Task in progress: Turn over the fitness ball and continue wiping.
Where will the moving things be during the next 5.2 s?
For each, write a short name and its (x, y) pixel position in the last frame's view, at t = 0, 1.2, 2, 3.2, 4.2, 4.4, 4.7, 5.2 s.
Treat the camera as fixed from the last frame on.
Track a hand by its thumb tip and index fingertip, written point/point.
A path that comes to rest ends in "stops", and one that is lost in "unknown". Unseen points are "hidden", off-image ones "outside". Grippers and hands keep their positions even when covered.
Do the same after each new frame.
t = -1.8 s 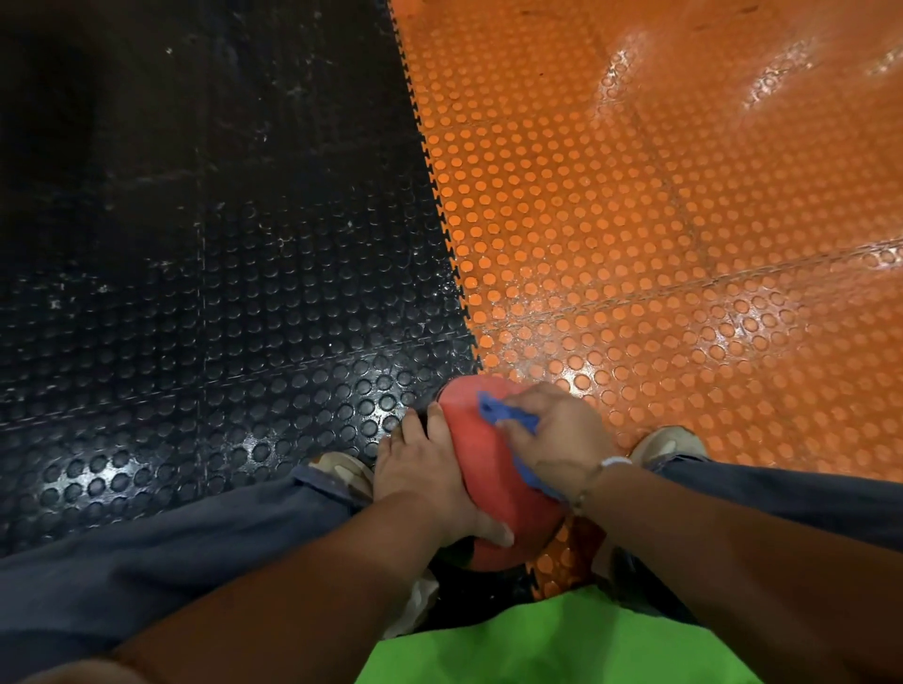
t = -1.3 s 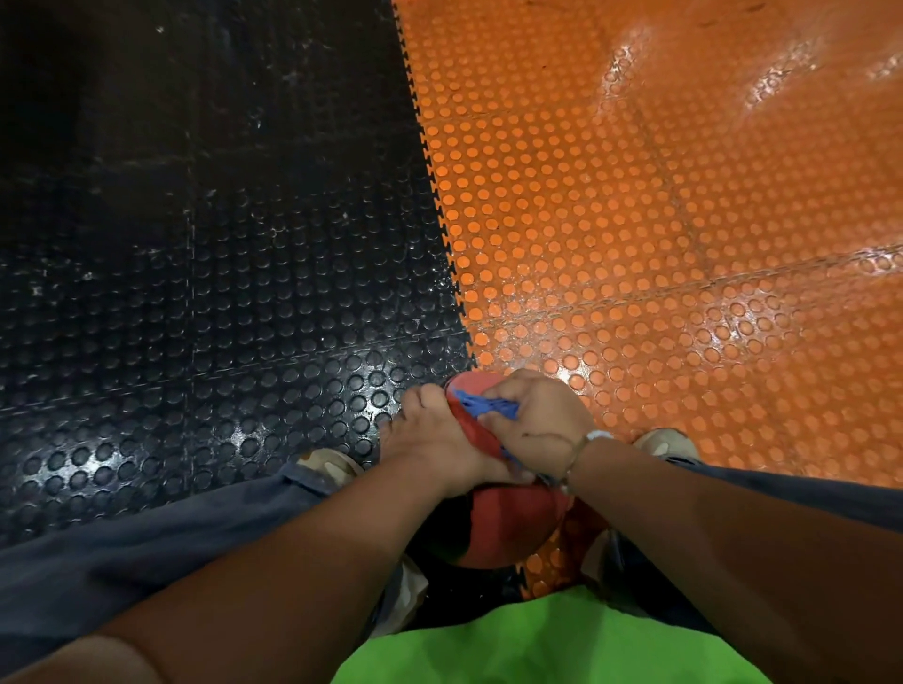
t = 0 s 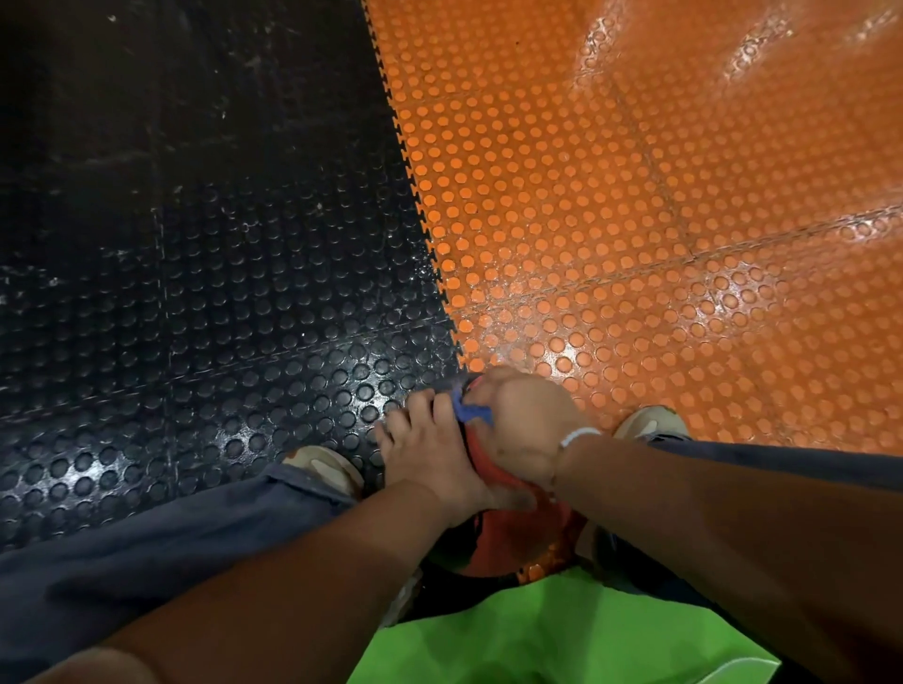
red and black fitness ball: (484, 477) (483, 476) (457, 476) (463, 470) (432, 441) (427, 438) (426, 440) (433, 433)
blue cloth: (473, 406) (495, 406) (502, 419) (492, 387) (500, 393) (479, 385) (433, 372) (480, 368)
left hand: (536, 501)/(453, 399) (528, 504)/(445, 379) (512, 479)/(432, 365) (521, 463)/(439, 361) (486, 432)/(423, 334) (479, 431)/(414, 329) (480, 432)/(419, 335) (489, 419)/(426, 330)
right hand: (474, 405)/(459, 400) (479, 382)/(479, 378) (486, 399)/(487, 384) (472, 356)/(484, 366) (491, 355)/(490, 341) (463, 370)/(462, 351) (424, 365)/(419, 357) (470, 339)/(473, 335)

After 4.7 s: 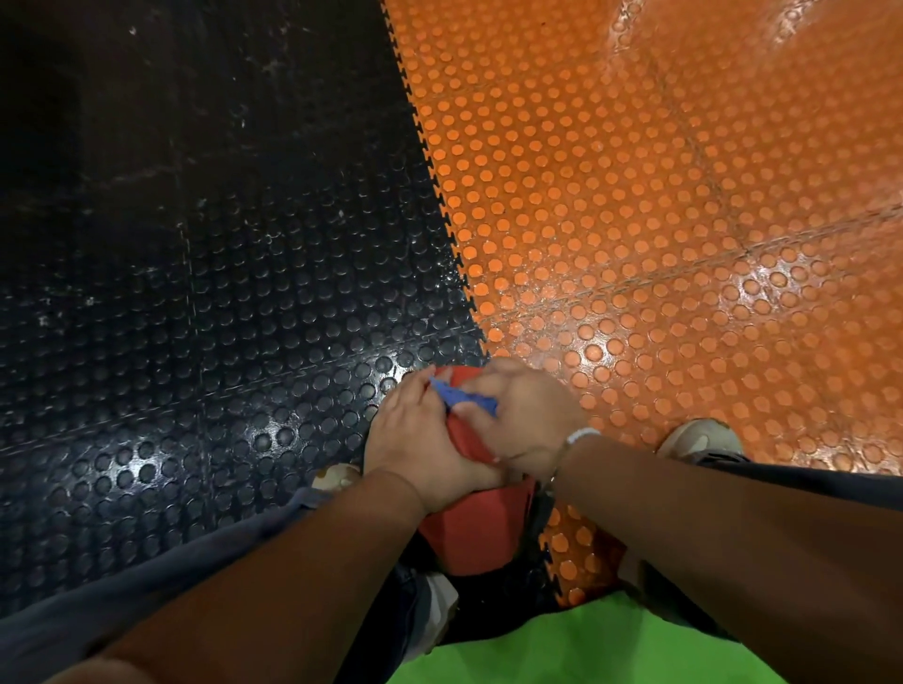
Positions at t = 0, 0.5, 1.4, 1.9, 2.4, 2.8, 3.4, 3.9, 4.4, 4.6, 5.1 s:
red and black fitness ball: (460, 471) (467, 464) (445, 462) (436, 460) (446, 460) (446, 460) (444, 458) (455, 454) (432, 446) stops
blue cloth: (466, 399) (515, 390) (476, 381) (456, 396) (512, 387) (519, 387) (479, 393) (526, 395) (442, 396) (474, 377) (465, 378)
left hand: (518, 465)/(449, 355) (527, 450)/(457, 350) (431, 374)/(420, 353) (403, 374)/(389, 355) (426, 376)/(407, 351) (439, 387)/(417, 355) (424, 372)/(408, 353) (436, 363)/(419, 357) (356, 368)/(348, 353) (427, 361)/(432, 338) (423, 357)/(425, 338)
right hand: (456, 393)/(450, 382) (503, 361)/(506, 354) (464, 378)/(462, 369) (448, 390)/(448, 378) (492, 353)/(496, 361) (484, 356)/(496, 369) (461, 356)/(466, 354) (515, 352)/(515, 356) (437, 389)/(435, 370) (468, 354)/(469, 335) (465, 374)/(446, 364)

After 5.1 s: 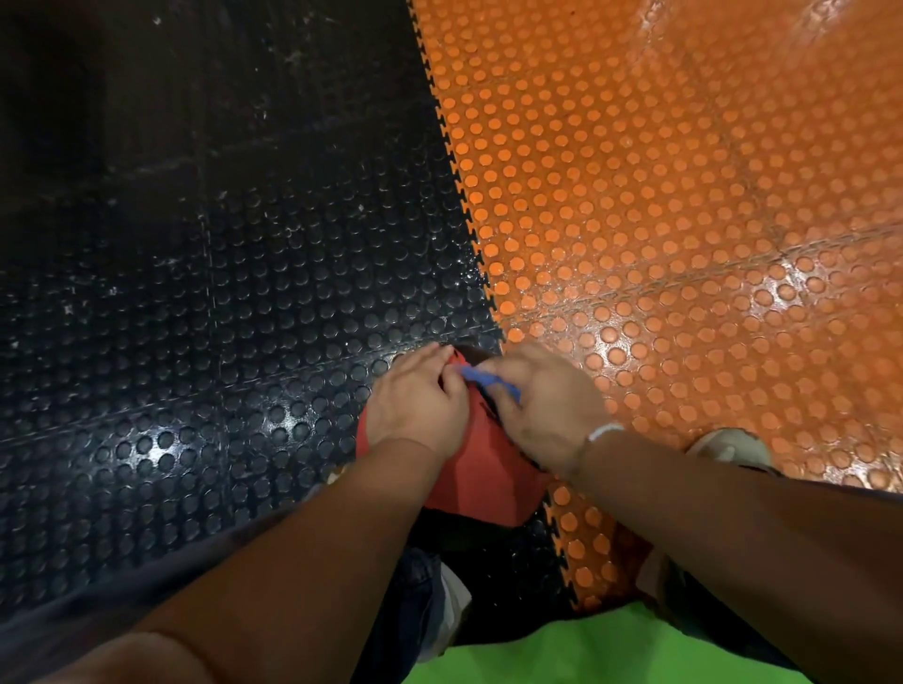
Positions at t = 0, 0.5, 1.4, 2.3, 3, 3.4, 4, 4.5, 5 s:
red and black fitness ball: (454, 450) (460, 440) (451, 446) (451, 443) (458, 454) (461, 465) stops
blue cloth: (488, 382) (527, 381) (520, 406) (553, 431) (564, 424) (538, 414) (547, 403) (573, 410) (564, 477)
left hand: (444, 359)/(446, 339) (445, 343)/(449, 328) (448, 351)/(431, 336) (444, 350)/(430, 336) (480, 383)/(465, 358) (481, 407)/(469, 385) (494, 422)/(482, 400) (466, 361)/(460, 375) (400, 383)/(416, 437)
right hand: (488, 378)/(468, 367) (527, 354)/(517, 341) (511, 379)/(504, 362) (541, 384)/(534, 376) (546, 379)/(536, 386) (517, 375)/(511, 381) (525, 367)/(524, 378) (529, 367)/(540, 371) (544, 380)/(513, 428)

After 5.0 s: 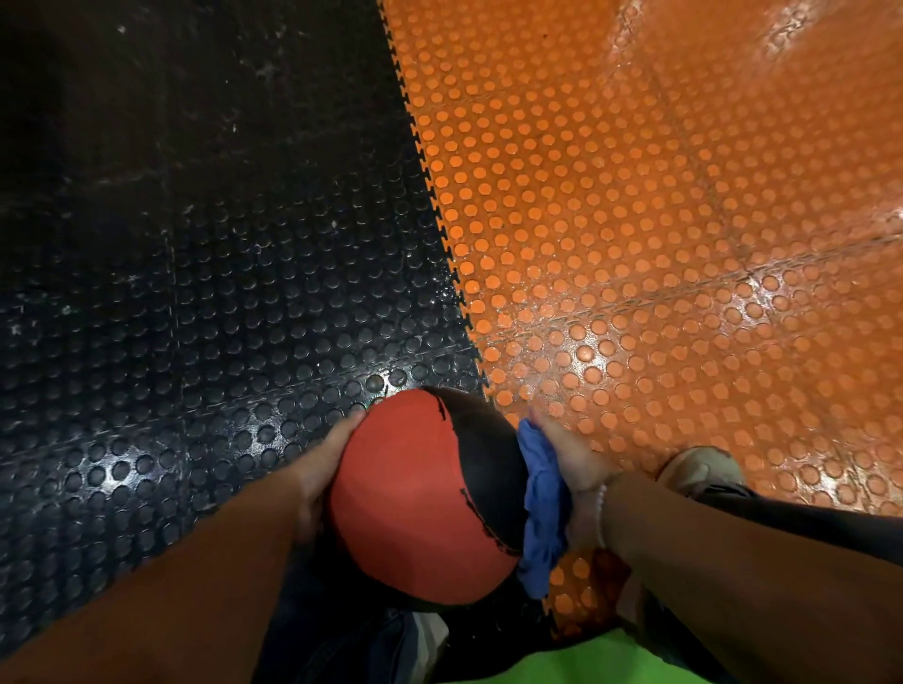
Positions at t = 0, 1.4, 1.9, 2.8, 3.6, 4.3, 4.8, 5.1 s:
red and black fitness ball: (437, 496) (510, 489) (500, 479) (498, 467) (495, 451) (498, 449) stops
blue cloth: (540, 505) (555, 449) (569, 433) (572, 412) (539, 393) (552, 391) (591, 410) (604, 408)
left hand: (370, 410)/(388, 465) (582, 516)/(509, 372) (520, 425)/(505, 389) (503, 406)/(486, 357) (487, 376)/(475, 340) (494, 366)/(480, 335) (499, 368)/(484, 334) (512, 382)/(498, 340)
right hand: (518, 405)/(489, 453) (530, 480)/(512, 416) (554, 400)/(548, 374) (560, 379)/(554, 364) (531, 389)/(529, 360) (543, 395)/(538, 369) (573, 364)/(576, 363) (576, 369)/(582, 391)

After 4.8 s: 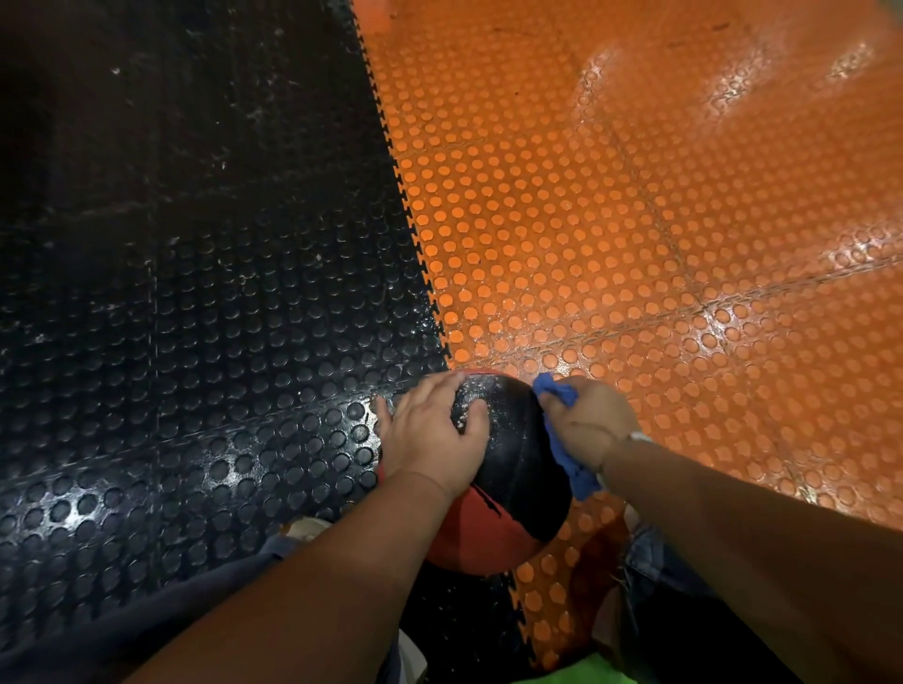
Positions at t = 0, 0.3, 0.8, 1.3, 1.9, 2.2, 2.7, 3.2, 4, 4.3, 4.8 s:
red and black fitness ball: (476, 472) (480, 476) (491, 479) (491, 483) (490, 487) (489, 485) (486, 474) (486, 470) (490, 467) stops
blue cloth: (562, 433) (574, 431) (563, 419) (498, 401) (578, 446) (580, 433) (553, 411) (512, 408) (534, 411) (521, 405) (545, 381)
left hand: (475, 394)/(461, 363) (488, 407)/(475, 368) (554, 462)/(467, 366) (555, 480)/(470, 373) (559, 490)/(485, 372) (554, 483)/(485, 374) (540, 497)/(475, 359) (541, 476)/(474, 356) (552, 453)/(473, 343) (557, 468)/(476, 350) (565, 491)/(485, 365)
right hand: (544, 390)/(548, 389) (547, 395)/(552, 415) (540, 383)/(533, 393) (517, 405)/(487, 385) (537, 386)/(536, 397) (551, 390)/(546, 391) (523, 382)/(524, 383) (499, 417)/(491, 402) (516, 418)/(515, 397) (509, 412)/(502, 390) (532, 375)/(532, 364)

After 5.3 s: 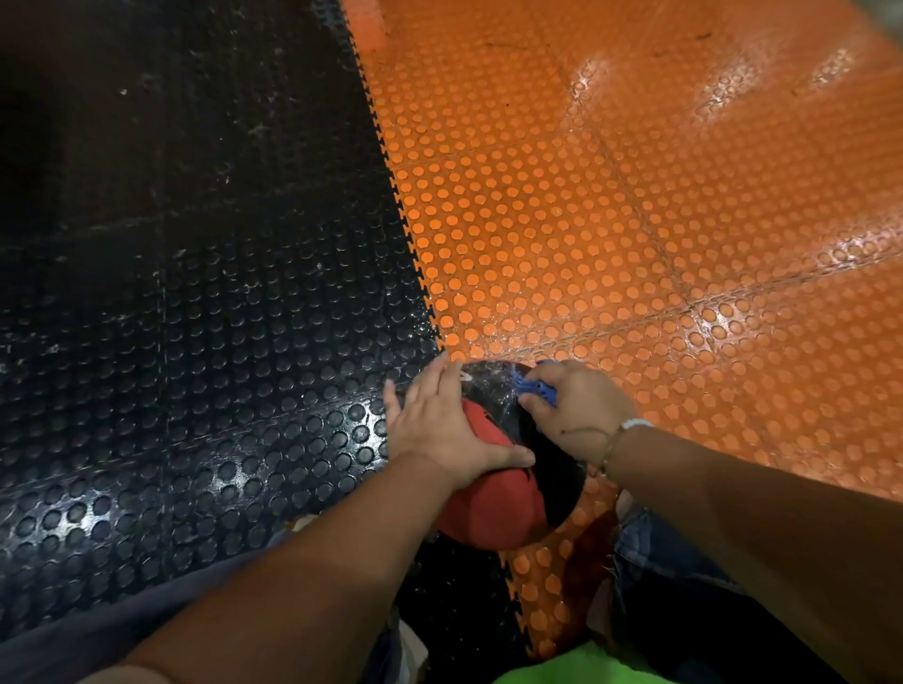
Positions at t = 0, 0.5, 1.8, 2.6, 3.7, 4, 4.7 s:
red and black fitness ball: (491, 456) (487, 461) (498, 463) (500, 465) (499, 476) (508, 480) (490, 489)
blue cloth: (535, 388) (484, 411) (546, 402) (573, 407) (564, 405) (559, 401) (512, 404)
left hand: (537, 450)/(462, 351) (521, 460)/(455, 362) (548, 483)/(476, 368) (553, 484)/(479, 369) (547, 520)/(492, 386) (557, 531)/(520, 394) (526, 503)/(458, 384)
right hand: (519, 388)/(520, 367) (477, 414)/(467, 399) (523, 373)/(535, 391) (549, 376)/(559, 391) (535, 375)/(545, 381) (535, 386)/(538, 383) (504, 398)/(502, 390)

